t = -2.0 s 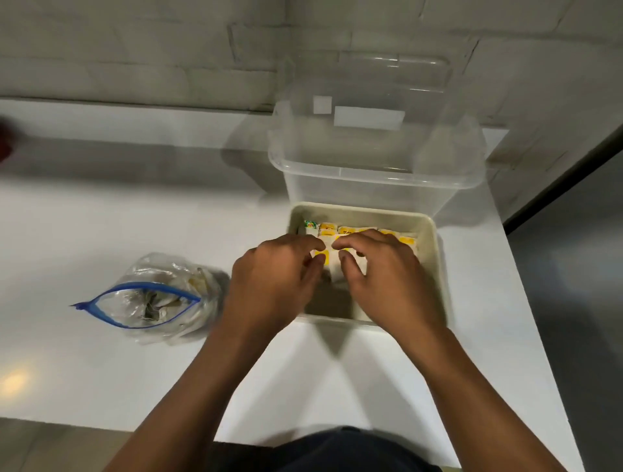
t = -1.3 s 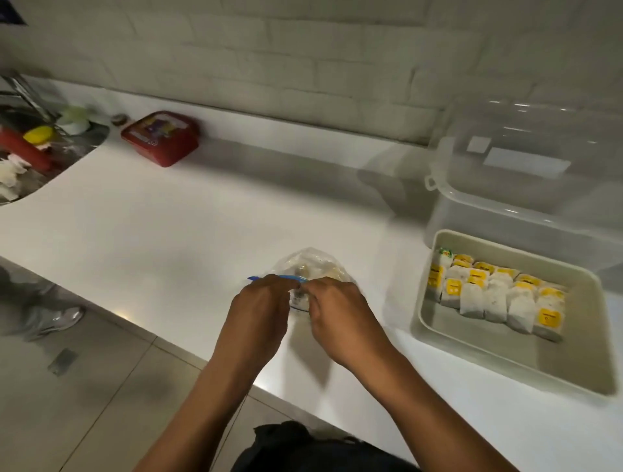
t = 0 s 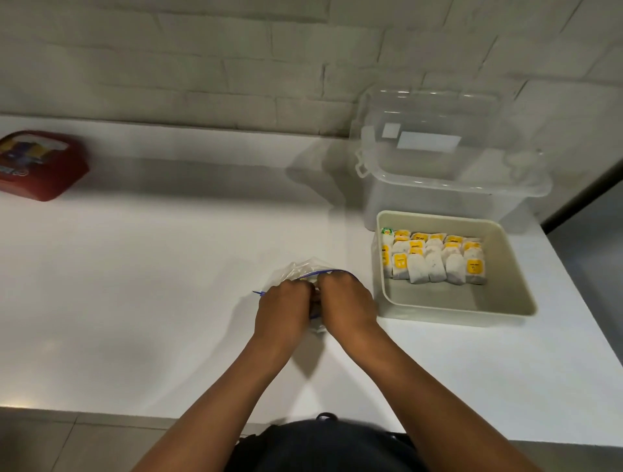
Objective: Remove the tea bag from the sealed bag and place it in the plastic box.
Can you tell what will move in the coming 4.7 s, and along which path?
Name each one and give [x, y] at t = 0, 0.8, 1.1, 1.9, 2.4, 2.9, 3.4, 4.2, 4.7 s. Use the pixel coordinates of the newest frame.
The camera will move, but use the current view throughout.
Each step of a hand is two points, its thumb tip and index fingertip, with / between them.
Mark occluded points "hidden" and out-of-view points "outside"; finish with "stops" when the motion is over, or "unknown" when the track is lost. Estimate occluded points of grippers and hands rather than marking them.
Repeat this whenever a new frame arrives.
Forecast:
clear zip bag with blue seal: [307, 290] [338, 283] stops
white tea bag with yellow tag: hidden [325, 274] [330, 270] [323, 273] [324, 265] [384, 240] [405, 264] [390, 278] [391, 279]
white tea bag with yellow tag: hidden hidden hidden [338, 278] [343, 262] [410, 236] [435, 261] [425, 277] [421, 282]
left hand: [301, 303]/[308, 304] [323, 269]/[327, 269] [328, 269]/[328, 259] [320, 270]/[325, 268] [321, 260]/[327, 260] [384, 230]/[386, 230] [407, 259]/[408, 256] [389, 252]/[386, 253] [393, 240]/[392, 237]
right hand: [334, 291]/[324, 291] [359, 278]/[346, 267] [360, 268]/[350, 263] [343, 275]/[338, 265] [350, 258]/[344, 262] [412, 232]/[409, 237] [437, 256]/[433, 256] [427, 272]/[423, 273] [423, 279]/[420, 282]

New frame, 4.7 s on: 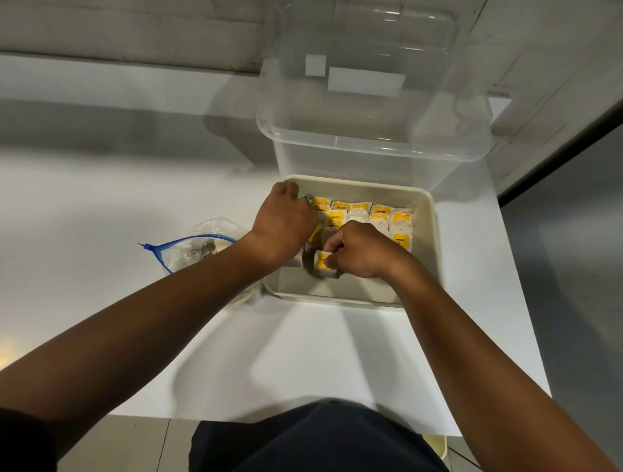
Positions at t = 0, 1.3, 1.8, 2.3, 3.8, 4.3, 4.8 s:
clear zip bag with blue seal: [204, 255] [204, 255] [204, 255] [213, 269] stops
white tea bag with yellow tag: [325, 263] [310, 248] stops
white tea bag with yellow tag: hidden hidden hidden hidden [158, 261] [154, 262] [143, 254]
white tea bag with yellow tag: hidden hidden hidden hidden [217, 276] [202, 274] [183, 263]
left hand: [297, 213]/[302, 208] [300, 215]/[297, 218] [181, 262]/[190, 262] [182, 298]/[181, 303] [157, 260]/[168, 254] [159, 261]/[152, 249] [151, 254]/[159, 255]
right hand: [328, 260]/[323, 263] [326, 224]/[322, 223] [210, 263]/[195, 257] [214, 283]/[214, 254] [219, 274]/[205, 269] [208, 265]/[208, 270] [198, 261]/[197, 265]

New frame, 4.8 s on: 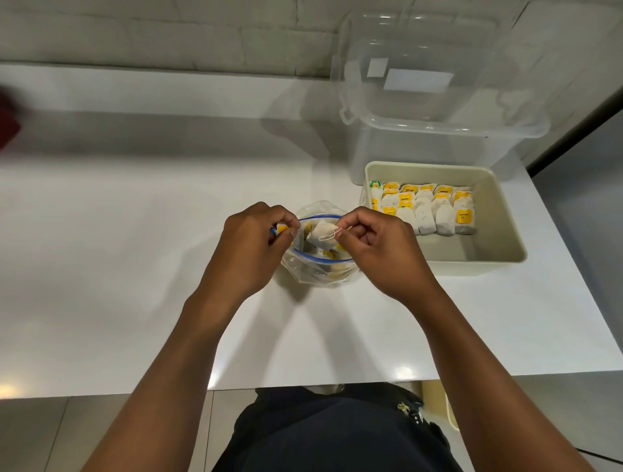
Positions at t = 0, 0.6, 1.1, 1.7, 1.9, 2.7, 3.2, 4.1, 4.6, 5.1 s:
clear zip bag with blue seal: [319, 249] [319, 249] [319, 249] [319, 249] [319, 249] [319, 249] [319, 249] [319, 249] [314, 236] [311, 241]
white tea bag with yellow tag: [283, 231] [300, 240] [337, 212] [438, 222] [429, 229] [414, 226] [415, 231] [411, 227] stops
white tea bag with yellow tag: [324, 235] [333, 242] [372, 227] [452, 234] [448, 234] [434, 230] [435, 230] [430, 228] stops
left hand: [289, 230]/[298, 230] [308, 243]/[312, 233] [337, 206]/[339, 187] [439, 215]/[436, 211] [432, 226]/[427, 223] [408, 208]/[411, 209] [409, 208]/[412, 200] [365, 223]/[368, 223] [304, 263]/[316, 265] [296, 269]/[306, 269]
right hand: [338, 232]/[338, 235] [337, 228]/[349, 234] [380, 219]/[381, 198] [459, 223]/[447, 214] [454, 228]/[442, 217] [439, 212]/[426, 203] [440, 205]/[428, 203] [374, 226]/[366, 226] [328, 250]/[318, 239] [319, 277]/[317, 266]

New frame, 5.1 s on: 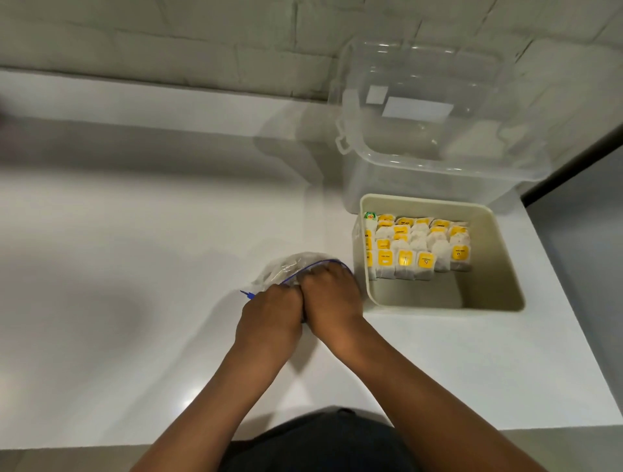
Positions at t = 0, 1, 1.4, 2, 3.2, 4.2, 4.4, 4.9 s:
white tea bag with yellow tag: hidden hidden hidden [299, 285] [280, 269] [276, 269] [277, 273] [287, 280]
left hand: [282, 310]/[293, 309] [292, 296]/[299, 291] [300, 289]/[312, 279] [293, 287]/[297, 285] [278, 267]/[273, 270] [272, 266]/[275, 257] [274, 269]/[276, 267] [284, 277]/[288, 273]
right hand: [306, 317]/[305, 305] [316, 288]/[306, 273] [311, 287]/[296, 269] [309, 281]/[294, 277] [304, 287]/[298, 282] [318, 264]/[306, 266] [314, 269]/[307, 259] [317, 262]/[306, 257]

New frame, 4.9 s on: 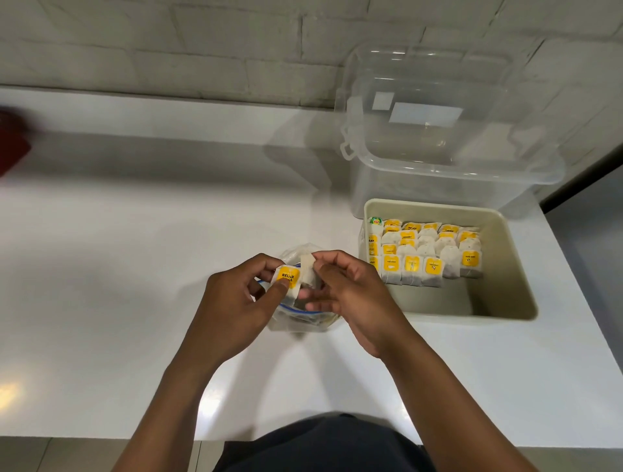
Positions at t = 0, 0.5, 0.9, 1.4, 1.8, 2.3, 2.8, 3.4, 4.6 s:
white tea bag with yellow tag: [286, 282] [319, 288] [397, 288] [475, 255] [469, 288] [464, 285] [456, 274] [456, 272] hidden
plain white tea bag: [310, 271] [336, 288] [411, 286] [487, 265] [492, 294] [488, 288] [473, 278] [471, 274] [471, 269]
left hand: [284, 280]/[287, 276] [316, 290]/[328, 285] [395, 283]/[400, 284] [468, 252]/[464, 252] [463, 282]/[453, 285] [462, 275]/[452, 273] [451, 254]/[447, 253] [448, 253]/[444, 249] [468, 270]/[469, 258]
right hand: [316, 266]/[306, 261] [330, 296]/[329, 281] [429, 268]/[426, 279] [495, 258]/[496, 260] [501, 275]/[495, 281] [499, 269]/[493, 279] [489, 261]/[477, 264] [489, 259]/[476, 254] [527, 269]/[520, 247]

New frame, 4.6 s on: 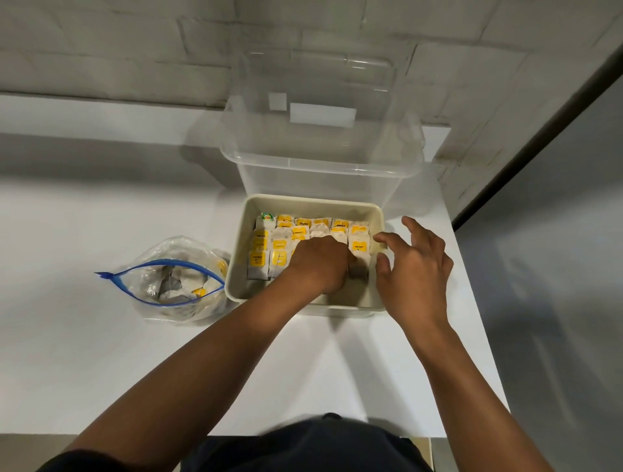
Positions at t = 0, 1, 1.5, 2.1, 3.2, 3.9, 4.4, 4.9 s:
clear zip bag with blue seal: [175, 280] [175, 280] [187, 274] [189, 274] [160, 288] stops
white tea bag with yellow tag: hidden hidden hidden hidden [112, 293] [81, 293] [100, 276] [230, 252]
plain white tea bag: hidden hidden hidden hidden [138, 275] [122, 287] [126, 290] [267, 247]
left hand: [344, 263]/[351, 252] [240, 242]/[247, 228] [133, 287]/[143, 273] [137, 300]/[150, 286] [125, 296]/[131, 275] [101, 291]/[94, 285] [105, 272]/[116, 275] [229, 243]/[237, 244]
right hand: [387, 260]/[383, 238] [259, 256]/[248, 243] [155, 286]/[140, 282] [168, 295]/[163, 291] [139, 284]/[131, 263] [143, 291]/[124, 277] [129, 278]/[128, 283] [269, 240]/[271, 241]

